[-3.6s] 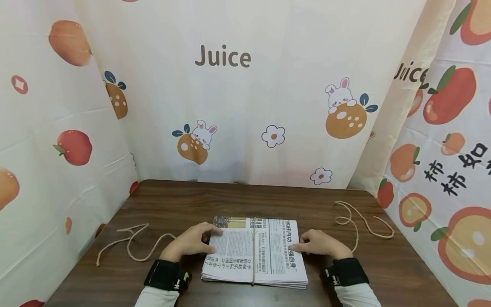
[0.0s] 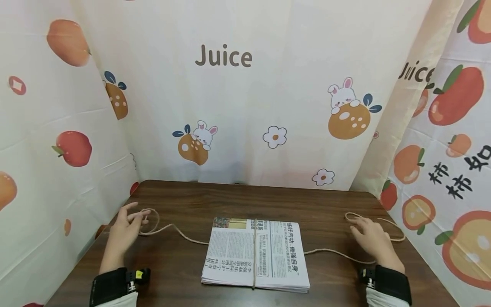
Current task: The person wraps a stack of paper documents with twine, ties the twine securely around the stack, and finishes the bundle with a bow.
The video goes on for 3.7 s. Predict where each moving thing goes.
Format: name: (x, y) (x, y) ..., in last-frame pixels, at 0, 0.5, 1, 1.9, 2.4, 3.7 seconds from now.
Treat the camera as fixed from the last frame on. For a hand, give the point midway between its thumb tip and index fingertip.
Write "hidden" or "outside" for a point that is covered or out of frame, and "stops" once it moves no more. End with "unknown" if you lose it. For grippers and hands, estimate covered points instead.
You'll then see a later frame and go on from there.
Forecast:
length of jute twine: (255, 246) (255, 246) (255, 246) (256, 244) (255, 238) (256, 234)
left hand: (136, 207) (150, 205) (165, 196) (227, 215) (239, 226) (218, 225)

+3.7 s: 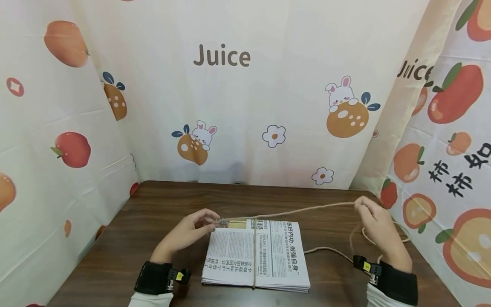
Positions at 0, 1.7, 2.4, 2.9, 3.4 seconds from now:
left hand: (218, 225) (222, 237) stops

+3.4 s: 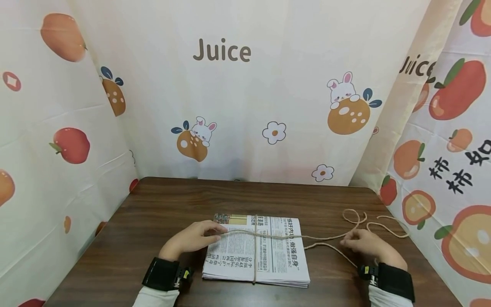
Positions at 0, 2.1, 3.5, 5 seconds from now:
left hand: (222, 236) (223, 236) (223, 235) (240, 228)
right hand: (346, 243) (386, 245) (373, 198) (278, 208)

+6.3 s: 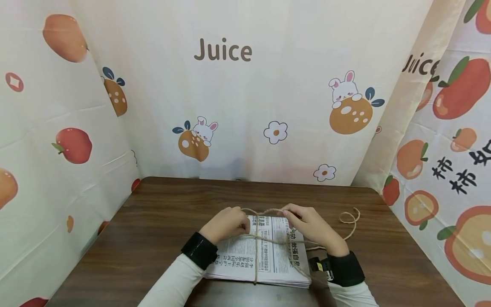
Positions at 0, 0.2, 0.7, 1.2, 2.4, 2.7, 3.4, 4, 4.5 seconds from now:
left hand: (247, 235) (250, 236) (253, 237) (254, 238) (255, 239) (263, 243) (265, 239) (260, 239) (256, 240)
right hand: (283, 216) (282, 216) (283, 217) (271, 243) (266, 247) (270, 242) (285, 217) (316, 244) (311, 243)

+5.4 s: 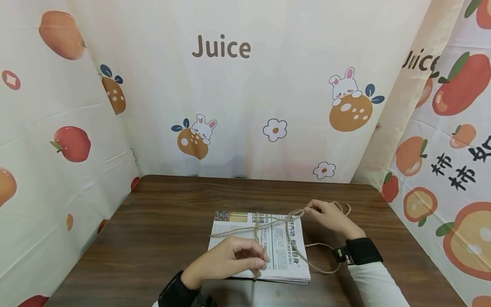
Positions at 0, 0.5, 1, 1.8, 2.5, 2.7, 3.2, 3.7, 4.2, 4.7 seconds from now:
left hand: (262, 266) (257, 287) (249, 258) (261, 262) (204, 208) (169, 200) (198, 226) (236, 224) (259, 242) (256, 241)
right hand: (307, 213) (324, 206) (307, 215) (293, 222) (295, 219) (295, 219) (294, 219) (289, 221) (279, 217) (267, 219)

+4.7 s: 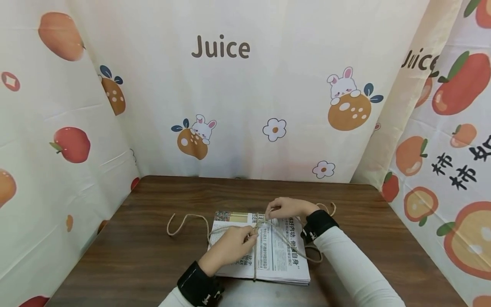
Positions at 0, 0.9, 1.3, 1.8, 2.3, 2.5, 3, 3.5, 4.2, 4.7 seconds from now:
length of jute twine: (259, 225) (263, 224) (263, 223) (266, 225) (271, 227) (269, 227) (267, 225) (264, 228) (265, 228) (261, 230)
left hand: (256, 241) (259, 269) (260, 274) (247, 274) (232, 243) (236, 241) (231, 240) (220, 242) (228, 243) (226, 234)
right hand: (267, 219) (270, 211) (268, 214) (274, 223) (282, 229) (279, 230) (279, 222) (282, 223) (284, 230) (284, 236)

